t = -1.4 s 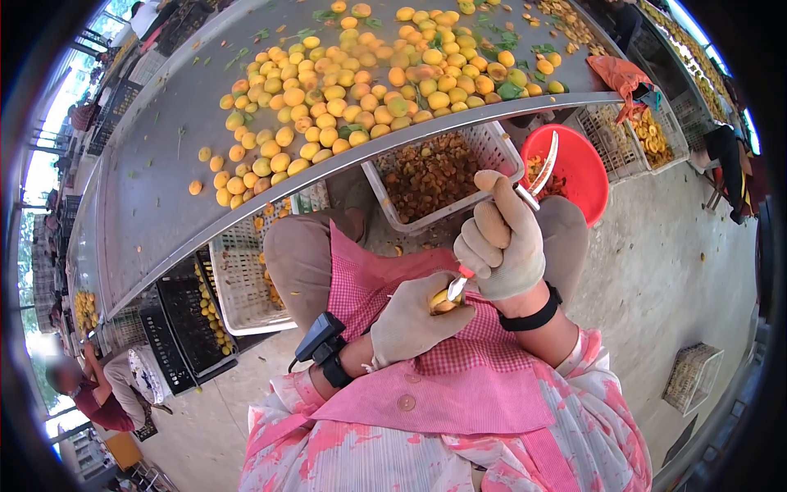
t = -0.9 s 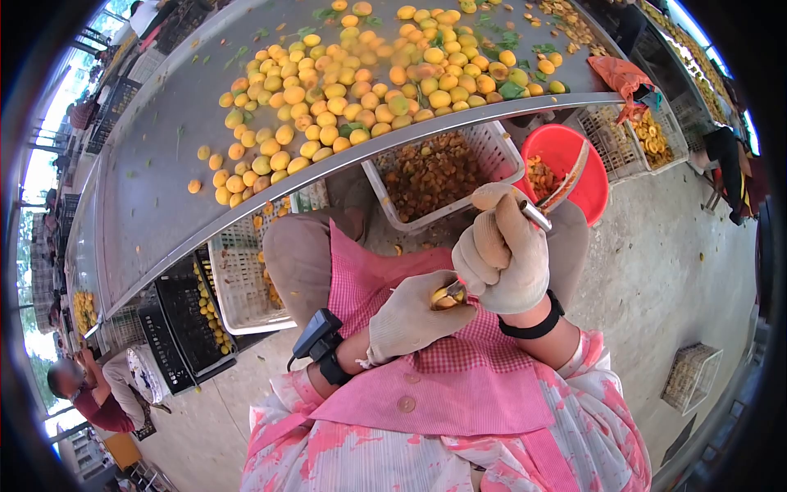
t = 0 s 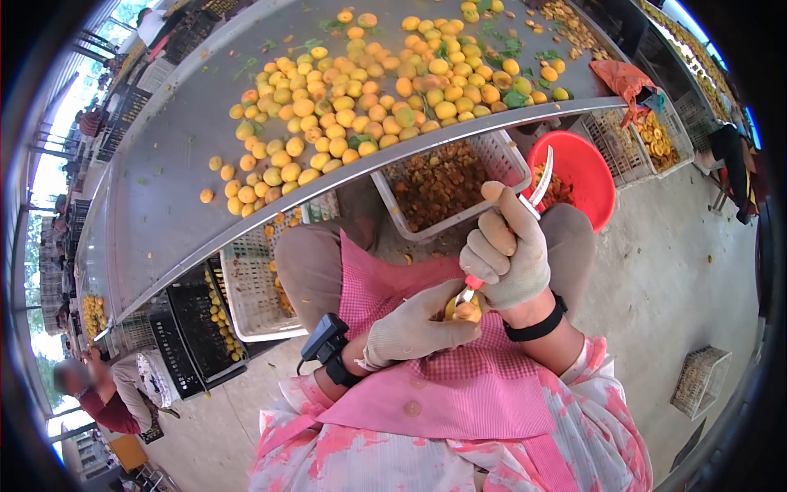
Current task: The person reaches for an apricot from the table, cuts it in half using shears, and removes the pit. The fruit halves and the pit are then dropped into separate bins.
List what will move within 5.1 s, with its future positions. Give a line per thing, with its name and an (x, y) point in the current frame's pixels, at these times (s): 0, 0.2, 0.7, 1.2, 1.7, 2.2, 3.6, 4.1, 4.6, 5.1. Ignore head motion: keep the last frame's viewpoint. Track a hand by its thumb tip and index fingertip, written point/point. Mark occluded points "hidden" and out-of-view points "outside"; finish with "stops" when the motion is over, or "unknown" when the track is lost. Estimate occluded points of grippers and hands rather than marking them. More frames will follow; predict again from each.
curved knife with red handle: (516, 216) (509, 212) (526, 208) (538, 216) (534, 215) (578, 219) (484, 263) (470, 272) (475, 303) (476, 270)
cut yellow apricot: (465, 311) (463, 306) (452, 279) (407, 181) hidden hidden hidden hidden hidden hidden
whole yellow-orange apricot: hidden hidden hidden hidden hidden hidden (430, 259) (433, 268) (434, 294) (435, 278)
left hand: (479, 328)/(479, 309) (473, 314)/(481, 305) (463, 275)/(477, 269) (424, 169)/(426, 183) (282, 195)/(267, 181) (348, 120)/(354, 107) (442, 288)/(449, 233) (447, 298)/(452, 242) (442, 322)/(453, 272) (455, 312)/(447, 252)
right hand: (510, 194)/(484, 184) (504, 190)/(479, 179) (529, 174)/(522, 170) (543, 188)/(536, 183) (537, 189)/(528, 180) (579, 196)/(572, 190) (486, 284)/(465, 206) (468, 299)/(452, 209) (450, 324)/(454, 233) (495, 253)/(433, 257)

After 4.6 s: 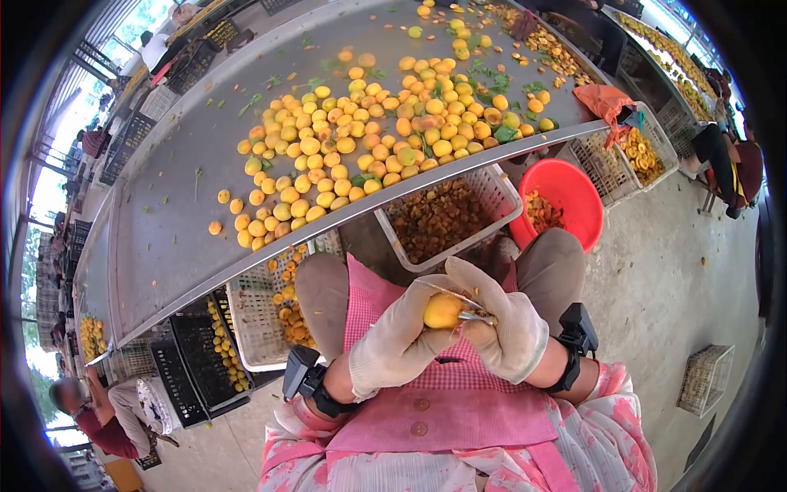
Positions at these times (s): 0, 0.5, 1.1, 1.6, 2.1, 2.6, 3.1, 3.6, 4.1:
curved knife with red handle: (480, 315) (478, 288) (481, 296) (474, 308) (483, 305) (477, 299) (479, 303) (480, 301) (482, 296)
whole yellow-orange apricot: (444, 311) (444, 298) (432, 284) (447, 299) (459, 294) (450, 287) (456, 293) (454, 290) (463, 283)
left hand: (452, 335)/(459, 292) (463, 325)/(452, 276) (425, 301)/(448, 262) (455, 320)/(457, 274) (477, 323)/(463, 271) (471, 313)/(461, 274) (470, 315)/(454, 267) (472, 312)/(449, 263) (457, 289)/(473, 272)
right hand: (460, 333)/(459, 258) (494, 273)/(442, 281) (474, 314)/(476, 243) (462, 325)/(468, 255) (465, 324)/(478, 251) (459, 319)/(466, 249) (463, 320)/(470, 255) (464, 319)/(473, 251) (464, 316)/(480, 249)

